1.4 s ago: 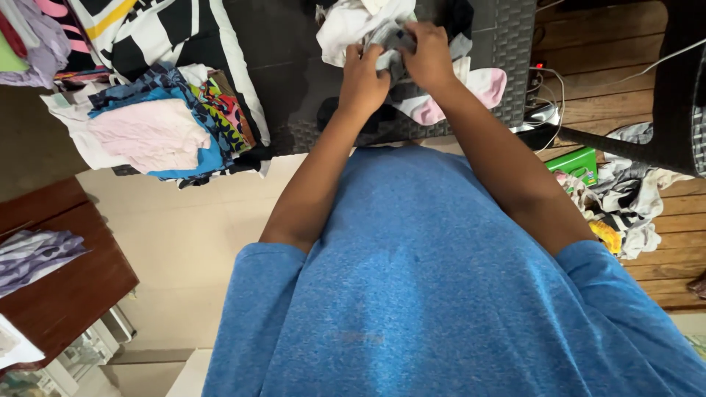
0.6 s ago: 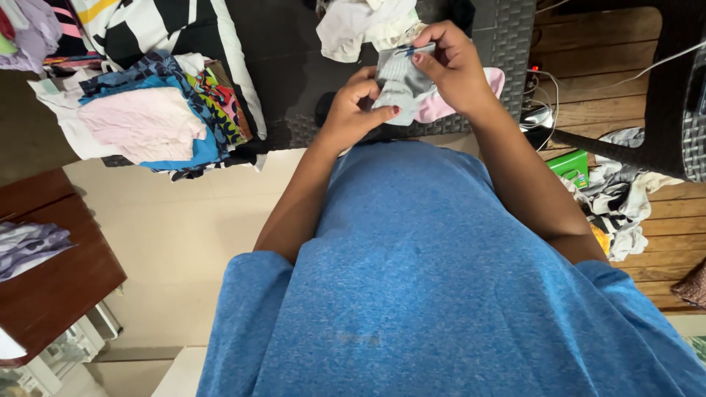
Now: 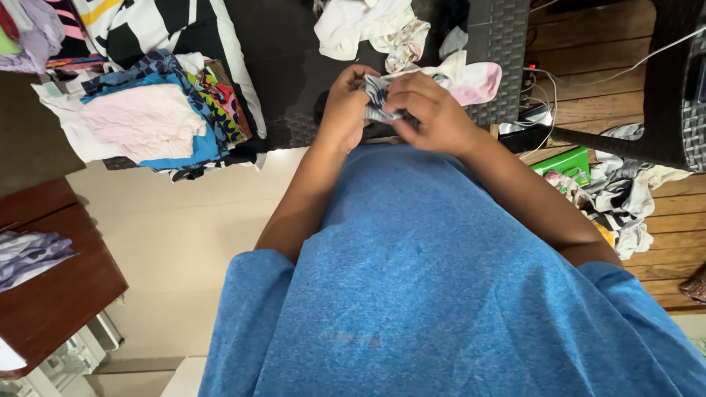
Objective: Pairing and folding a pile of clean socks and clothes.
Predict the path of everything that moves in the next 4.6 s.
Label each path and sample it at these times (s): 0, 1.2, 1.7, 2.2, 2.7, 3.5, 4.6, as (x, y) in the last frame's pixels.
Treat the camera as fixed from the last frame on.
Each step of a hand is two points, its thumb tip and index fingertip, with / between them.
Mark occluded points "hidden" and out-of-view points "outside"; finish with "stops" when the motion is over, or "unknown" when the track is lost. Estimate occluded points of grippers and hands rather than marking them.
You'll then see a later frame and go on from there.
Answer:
gray ankle sock: (381, 97) (388, 79) (377, 71) (377, 87) (361, 85) (379, 115) (322, 65)
left hand: (372, 91)/(377, 74) (380, 79)/(376, 76) (387, 83)/(376, 74) (371, 85)/(370, 70) (349, 83)/(351, 62) (361, 124)/(352, 102) (299, 68)/(301, 51)
right hand: (395, 116)/(388, 103) (407, 74)/(410, 62) (390, 84)/(392, 67) (395, 87)/(378, 76) (379, 122)/(365, 65) (383, 102)/(380, 79) outside

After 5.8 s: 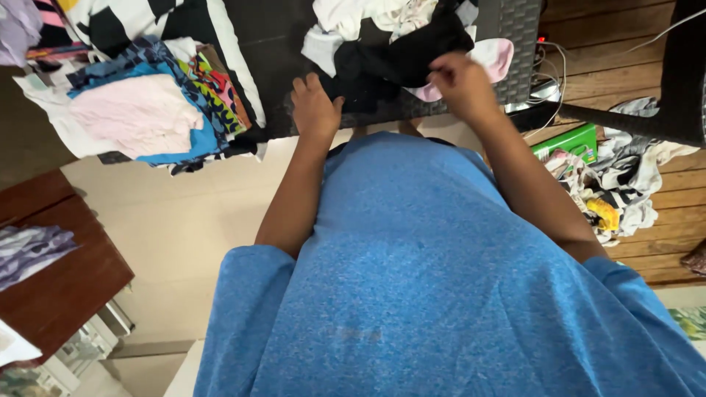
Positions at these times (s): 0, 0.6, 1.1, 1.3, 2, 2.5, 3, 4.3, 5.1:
short black sock: (362, 90) (383, 83) (384, 70) (385, 71) (371, 74) stops
black sock with gray toe: (464, 11) (464, 11) (464, 11) (461, 18) (437, 29) (417, 39) hidden hidden hidden
long white sock: (339, 15) (339, 15) (339, 15) (339, 15) (350, 3) (377, 9) (389, 27) hidden (447, 37)
small white shirt: (386, 10) (386, 10) (386, 10) (386, 10) (386, 10) (386, 10) (386, 10) (337, 5) (358, 33)
left hand: (341, 98)/(320, 84) (358, 89)/(342, 71) (359, 82)/(352, 67) (359, 83)/(348, 63) (353, 44)/(346, 23) (360, 32)/(353, 18) (340, 32)/(328, 12) (298, 9)/outside (370, 94)/(356, 25)
right hand: (435, 74)/(441, 58) (415, 91)/(414, 78) (441, 64)/(452, 51) (455, 28)/(467, 4) (399, 41)/(396, 19) (415, 6)/outside (432, 20)/outside (408, 30)/(407, 11) (381, 81)/(388, 72)

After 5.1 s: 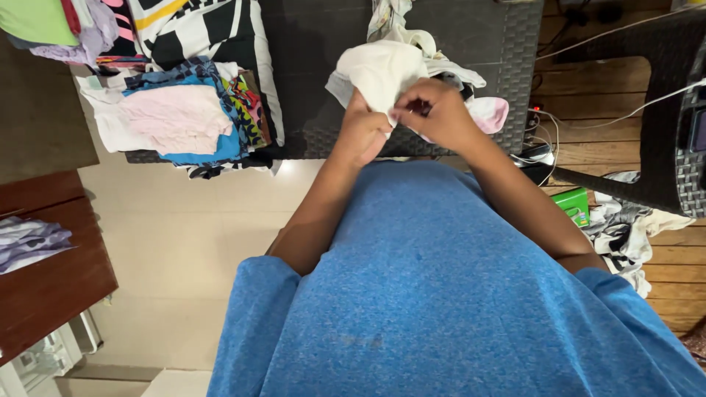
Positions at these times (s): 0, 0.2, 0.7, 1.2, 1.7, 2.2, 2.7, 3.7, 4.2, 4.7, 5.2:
small white shirt: (383, 72) (387, 73) (393, 70) (380, 91) (406, 81) (414, 69) (393, 92) (380, 53) (373, 44) (443, 81) (436, 59)
left hand: (386, 123)/(381, 66) (387, 92)/(394, 70) (400, 106)/(400, 96) (301, 73)/(308, 70) (439, 132)/(454, 119) (376, 99)/(385, 79) (337, 66)/(380, 52) (278, 55)/(328, 37) (346, 61)/(325, 39) (404, 106)/(398, 79) (355, 58)/(347, 56)
right hand: (398, 112)/(405, 105) (395, 116)/(397, 111) (407, 101)/(401, 95) (489, 54)/(483, 51) (418, 98)/(407, 87) (417, 98)/(410, 89) (418, 92)/(413, 87) (458, 74)/(487, 40) (435, 76)/(441, 65) (500, 56)/(497, 36) (526, 51)/(534, 47)

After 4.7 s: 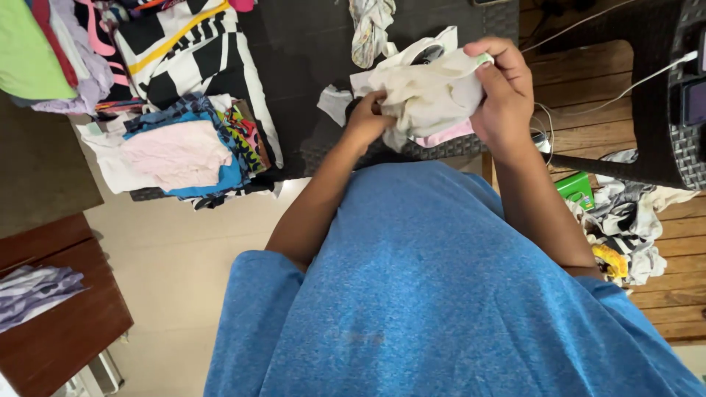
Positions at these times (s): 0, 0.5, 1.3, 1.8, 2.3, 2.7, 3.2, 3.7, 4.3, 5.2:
small white shirt: (430, 94) (420, 81) (399, 71) (396, 86) (371, 53) (398, 58) (388, 78) (385, 69) (387, 70) (379, 102)
left hand: (395, 117)/(387, 92) (343, 80)/(335, 79) (301, 98)/(293, 93) (308, 126)/(302, 109) (274, 69)/(251, 41) (292, 120)/(304, 99) (312, 77)/(310, 76) (342, 50)/(333, 47) (312, 84)/(300, 70) (333, 114)/(326, 115)
right hand: (482, 65)/(477, 47) (508, 55)/(514, 51) (524, 54)/(517, 38) (500, 71)/(508, 67) (493, 13)/(479, 10) (512, 68)/(508, 58) (446, 50)/(449, 44) (419, 23)/(426, 15) (453, 39)/(468, 29) (400, 80)/(408, 68)

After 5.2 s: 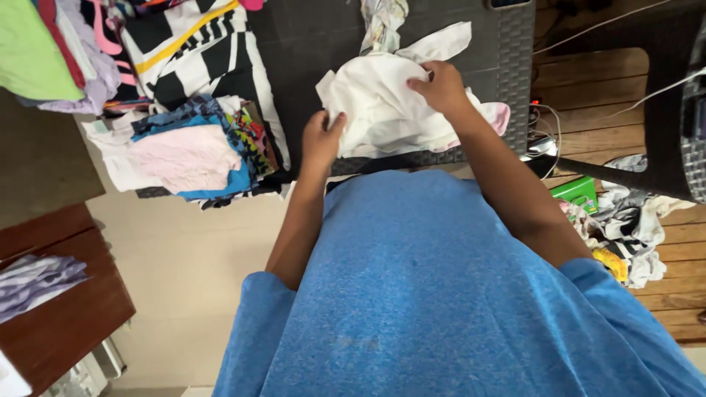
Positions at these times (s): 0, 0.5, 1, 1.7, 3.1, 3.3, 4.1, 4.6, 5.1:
small white shirt: (388, 105) (411, 104) (420, 107) (418, 118) (404, 63) (410, 14) (398, 81) (414, 88) (418, 111)
left hand: (342, 116)/(334, 117) (327, 111)/(331, 104) (329, 116)/(309, 128) (340, 139)/(334, 133) (293, 40)/(273, 31) outside (333, 133)/(331, 119) (289, 117)/(280, 100) (283, 134)/(296, 127)
right hand: (409, 83)/(418, 70) (507, 75)/(499, 71) (520, 87)/(536, 82) (504, 95)/(504, 70) outside outside (472, 108)/(468, 95) (555, 64)/(547, 55) (539, 74)/(518, 70)

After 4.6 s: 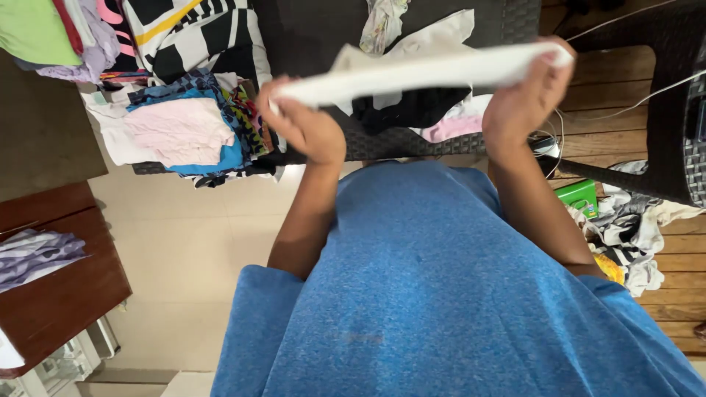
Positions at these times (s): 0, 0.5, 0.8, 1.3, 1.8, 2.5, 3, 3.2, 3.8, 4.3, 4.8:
small white shirt: (410, 72) (410, 91) (398, 115) (416, 128) (415, 94) (410, 84) (426, 46) (427, 78) (426, 67) (426, 68) (322, 95)
left hand: (283, 94)/(275, 76) (274, 107)/(288, 102) (263, 88)/(283, 78) (344, 69)/(385, 93) (387, 71)/(397, 73) (366, 88)/(355, 83) (387, 86)/(376, 79) (392, 131)/(384, 119) (403, 76)/(391, 62) (400, 78)/(386, 83) (278, 112)/(306, 98)
right hand: (554, 55)/(546, 46) (532, 57)/(513, 56) (498, 142)/(506, 145) (435, 130)/(427, 114) (423, 79)/(443, 63) (460, 87)/(473, 75) (489, 83)/(488, 81) (464, 142)/(456, 128) (453, 54)/(464, 47) (445, 64)/(457, 70) (344, 93)/(338, 64)

